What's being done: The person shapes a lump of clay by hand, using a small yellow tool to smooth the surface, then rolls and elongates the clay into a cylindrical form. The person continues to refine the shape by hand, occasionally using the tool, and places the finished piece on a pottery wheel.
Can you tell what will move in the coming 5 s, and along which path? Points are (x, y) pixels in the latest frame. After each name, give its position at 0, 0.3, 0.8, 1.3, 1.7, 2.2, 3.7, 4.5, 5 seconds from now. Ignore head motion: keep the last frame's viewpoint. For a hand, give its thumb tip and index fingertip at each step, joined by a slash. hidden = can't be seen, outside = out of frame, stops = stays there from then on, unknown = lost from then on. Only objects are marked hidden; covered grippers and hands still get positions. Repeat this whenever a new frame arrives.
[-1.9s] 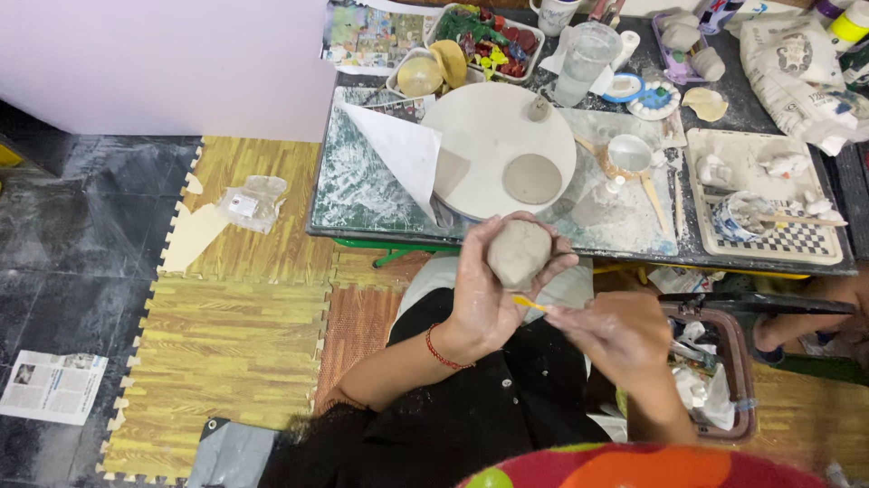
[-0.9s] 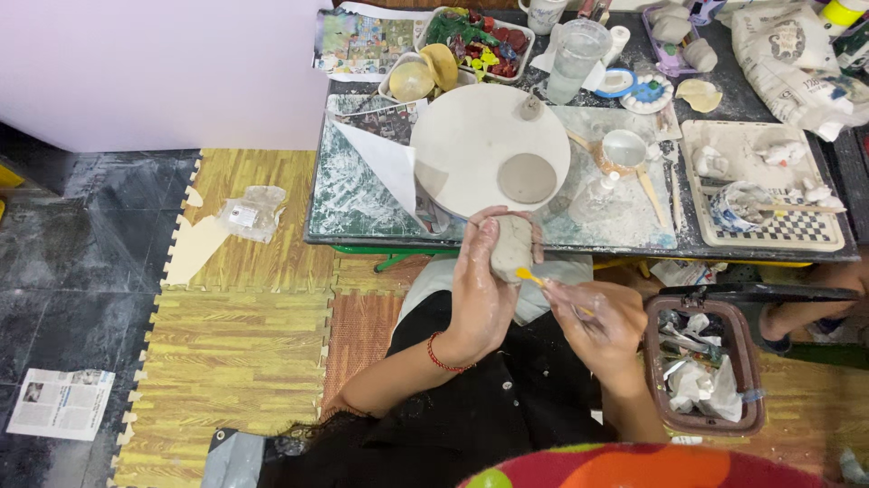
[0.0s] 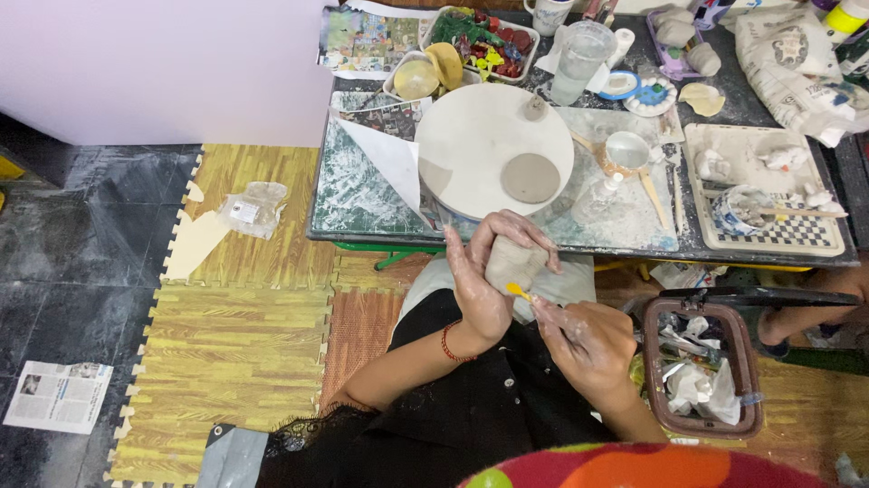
lump of gray clay: (515, 264) (505, 261) (511, 259) (514, 259) (508, 245) (506, 247) (526, 285) stops
small yellow sculpting tool: (535, 301) (546, 312) (556, 317) (544, 325) (570, 308) (551, 310) (537, 319) (535, 312) (540, 311)
left hand: (441, 231)/(520, 247) (427, 235)/(511, 247) (437, 237)/(519, 239) (451, 237)/(522, 241) (472, 224)/(513, 222) (480, 231)/(506, 216) (484, 281)/(540, 268) (469, 260)/(536, 266) (472, 265)/(540, 266)
right hand: (540, 313)/(544, 306) (556, 325)/(562, 317) (564, 326)/(567, 320) (551, 332)/(559, 322) (577, 318)/(586, 311) (560, 316)/(566, 312) (544, 325)/(552, 323) (550, 320)/(554, 310) (549, 314)/(552, 313)

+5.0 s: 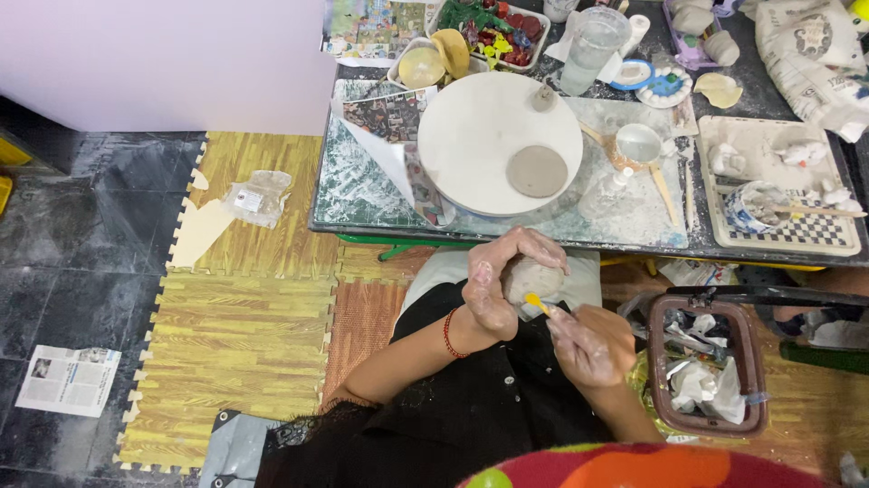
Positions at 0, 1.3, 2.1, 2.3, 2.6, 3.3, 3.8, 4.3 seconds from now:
lump of gray clay: (534, 283) (523, 269) (500, 237) (490, 235) (468, 243) (517, 244) (563, 246) (500, 247)
small yellow sculpting tool: (549, 313) (552, 298) (559, 186) (523, 159) stops
left hand: (480, 266)/(550, 268) (483, 217)/(522, 252) (482, 211)/(508, 207) (477, 210)/(496, 186) (437, 207)/(468, 239) (524, 307)/(573, 219) (557, 285)/(568, 208) (471, 206)/(503, 244)
right hand: (556, 315)/(560, 314) (556, 306)/(565, 311) (569, 201)/(573, 191) (534, 175)/(537, 160) (555, 190)/(543, 176) (614, 227)/(573, 151) (651, 224)/(621, 140) (591, 199)/(646, 181)

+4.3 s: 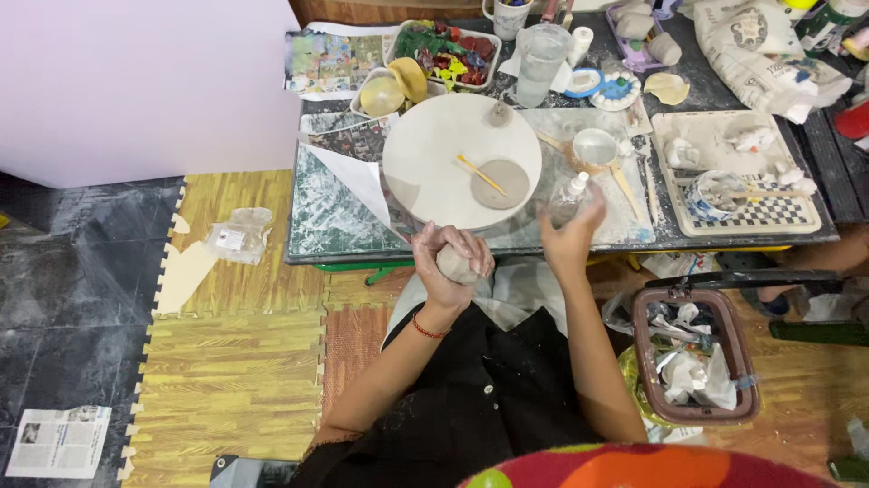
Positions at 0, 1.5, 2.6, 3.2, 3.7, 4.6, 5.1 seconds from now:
lump of gray clay: (458, 262) (452, 263) (449, 261) (448, 261) (458, 260) (522, 267) (446, 276)
small clear spray bottle: (569, 199) (541, 339) (546, 337) (567, 335) (563, 243) (560, 227) (558, 212)
left hand: (426, 224)/(459, 258) (420, 231)/(458, 229) (419, 231)/(453, 229) (418, 230)/(452, 228) (431, 228)/(460, 215) (475, 316)/(502, 224) (390, 236)/(440, 152)
right hand: (548, 206)/(595, 184) (510, 339)/(520, 328) (515, 332)/(531, 320) (538, 333)/(557, 317) (556, 224)/(577, 201) (572, 286)/(543, 181) (509, 371)/(482, 227)

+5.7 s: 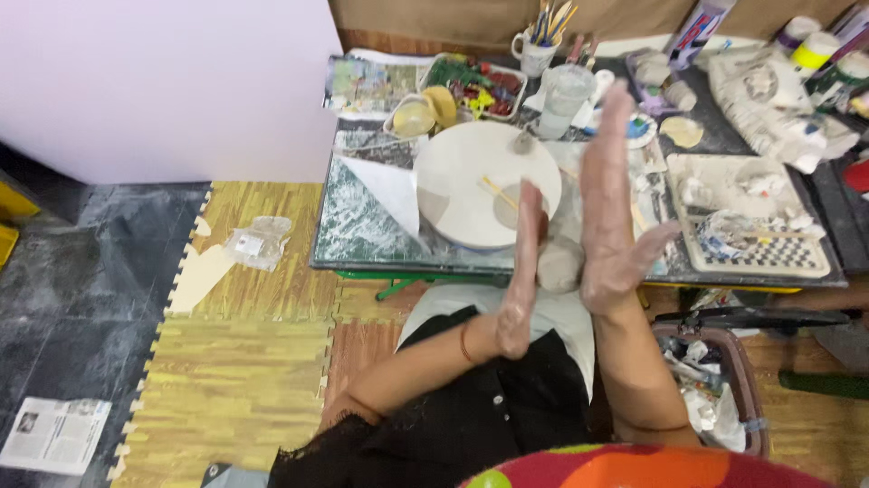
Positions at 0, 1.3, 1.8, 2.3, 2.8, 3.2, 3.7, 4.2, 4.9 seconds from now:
lump of gray clay: (558, 264) (513, 256) (497, 292) (558, 270) (525, 265) (535, 261) (518, 280) (553, 293) (597, 328)
left hand: (513, 294)/(545, 204) (489, 245)/(507, 186) (521, 299)/(545, 207) (503, 317)/(549, 183) (499, 257)/(493, 177) (506, 279)/(515, 178) (434, 234)/(419, 158) (501, 206)/(560, 151) (570, 344)/(633, 267)
right hand: (639, 263)/(594, 137) (516, 241)/(516, 164) (518, 350)/(521, 218) (627, 248)/(636, 129) (561, 285)/(548, 164) (549, 258)/(558, 151) (539, 293)/(502, 261) (533, 295)/(558, 263) (671, 369)/(742, 252)

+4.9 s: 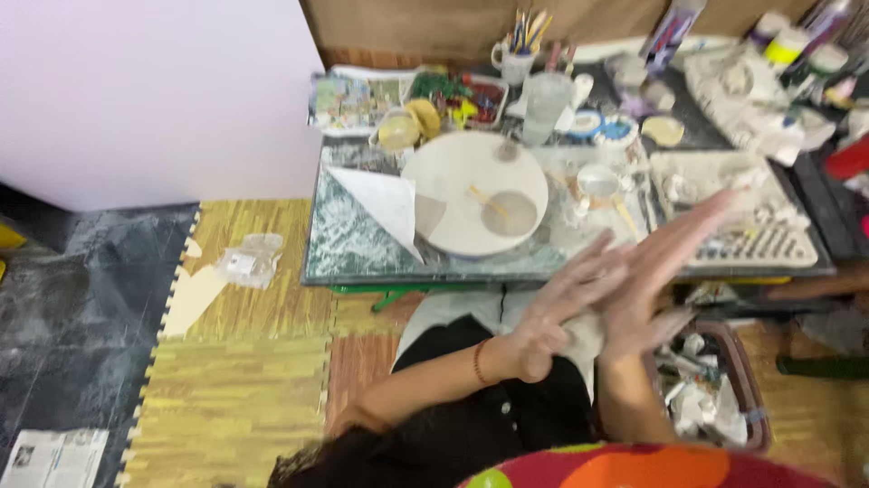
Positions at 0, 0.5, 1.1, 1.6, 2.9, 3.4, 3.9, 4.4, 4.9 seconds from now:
lump of gray clay: (584, 329) (518, 285) (534, 289) (577, 281) hidden (580, 283) (612, 291) (593, 339) (566, 331)
left hand: (558, 347)/(615, 266) (512, 249)/(529, 289) (536, 331)/(577, 219) (522, 299)/(556, 198) (514, 196)/(571, 149) (586, 210)/(656, 202) (574, 248)/(632, 213) (578, 356)/(633, 244) (562, 279)/(601, 182)
right hand: (658, 366)/(720, 246) (635, 275)/(624, 242) (553, 326)/(594, 235) (567, 256)/(582, 179) (519, 292)/(541, 249) (562, 291)/(597, 219) (678, 275)/(729, 193) (610, 363)/(663, 263) (634, 382)/(671, 275)

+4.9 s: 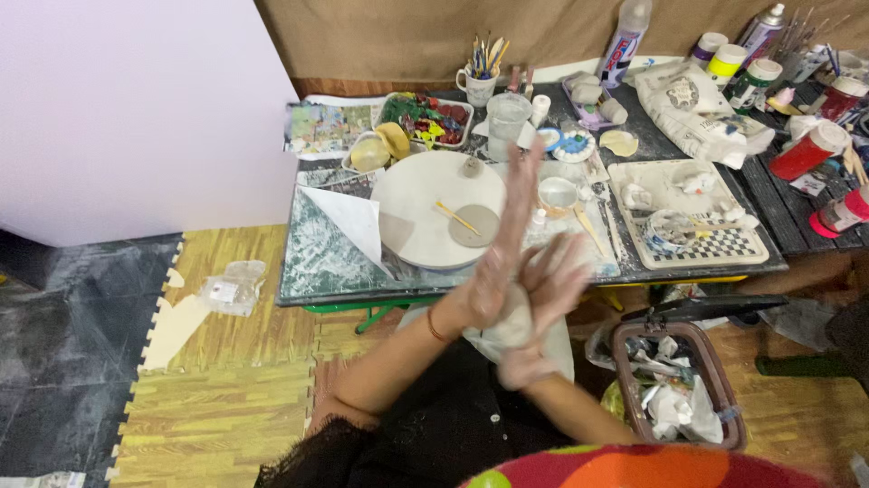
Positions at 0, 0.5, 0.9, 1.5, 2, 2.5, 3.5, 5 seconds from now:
lump of gray clay: (509, 320) (553, 311) (535, 302) (485, 305) (536, 287) (531, 287) (522, 287) (501, 299)
left hand: (497, 270)/(529, 183) (536, 338)/(572, 233) (515, 272)/(545, 220) (440, 228)/(472, 164) (500, 281)/(531, 211) (462, 223)/(495, 190) (505, 309)/(519, 230) (475, 269)/(505, 237)
right hand: (573, 364)/(603, 265) (545, 261)/(602, 205) (566, 251)/(580, 191) (504, 299)/(573, 230) (523, 252)/(584, 189) (464, 285)/(470, 217) (563, 230)/(586, 173) (500, 280)/(524, 227)

